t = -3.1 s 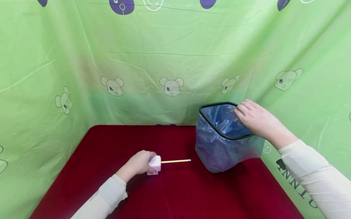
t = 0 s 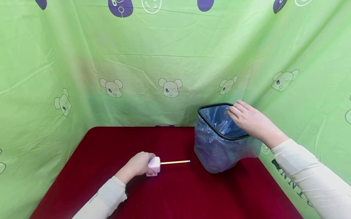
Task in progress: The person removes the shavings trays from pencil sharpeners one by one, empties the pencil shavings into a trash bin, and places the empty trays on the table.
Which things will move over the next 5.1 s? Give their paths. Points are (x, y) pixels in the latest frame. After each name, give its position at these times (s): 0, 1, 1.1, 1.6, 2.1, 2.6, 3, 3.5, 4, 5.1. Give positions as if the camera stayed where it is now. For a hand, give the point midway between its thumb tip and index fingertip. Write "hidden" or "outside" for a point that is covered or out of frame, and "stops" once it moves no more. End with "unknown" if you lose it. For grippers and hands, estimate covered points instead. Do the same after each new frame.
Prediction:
clear plastic shavings tray: (230, 113) (231, 113) (231, 114) (231, 114) (231, 113) (228, 113) (225, 113) (224, 113) (223, 113) (219, 114)
right hand: (237, 113) (237, 114) (237, 115) (237, 116) (238, 115) (236, 115) (234, 114) (232, 114) (231, 115) (227, 116)

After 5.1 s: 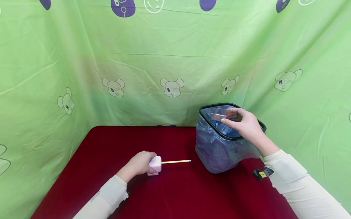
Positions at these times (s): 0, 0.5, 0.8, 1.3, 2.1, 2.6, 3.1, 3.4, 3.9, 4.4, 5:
clear plastic shavings tray: (220, 114) (217, 114) (214, 115) (211, 117) (204, 119) (199, 121) (195, 125) (193, 128) (189, 134) (186, 141) (182, 145)
right hand: (228, 116) (225, 116) (222, 117) (219, 118) (213, 120) (208, 123) (204, 126) (203, 130) (199, 136) (195, 142) (191, 148)

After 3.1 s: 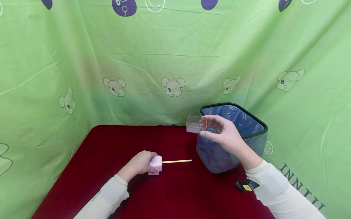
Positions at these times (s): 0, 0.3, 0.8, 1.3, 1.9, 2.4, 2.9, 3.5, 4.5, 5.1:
clear plastic shavings tray: (196, 125) (194, 128) (190, 134) (187, 140) (183, 145) (181, 149) (178, 154) (176, 158) (173, 164) (171, 167)
right hand: (206, 126) (204, 130) (200, 136) (196, 142) (192, 147) (189, 151) (187, 156) (185, 159) (181, 165) (180, 168)

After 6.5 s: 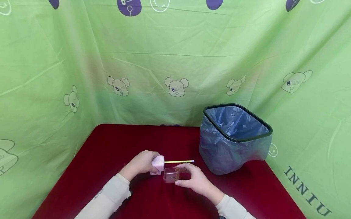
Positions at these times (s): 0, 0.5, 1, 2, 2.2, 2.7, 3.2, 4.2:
clear plastic shavings tray: (171, 175) (171, 176) (170, 178) (171, 179) (171, 180) (171, 181) stops
right hand: (179, 176) (179, 178) (178, 179) (178, 181) (178, 181) (178, 182) (180, 183) (181, 184)

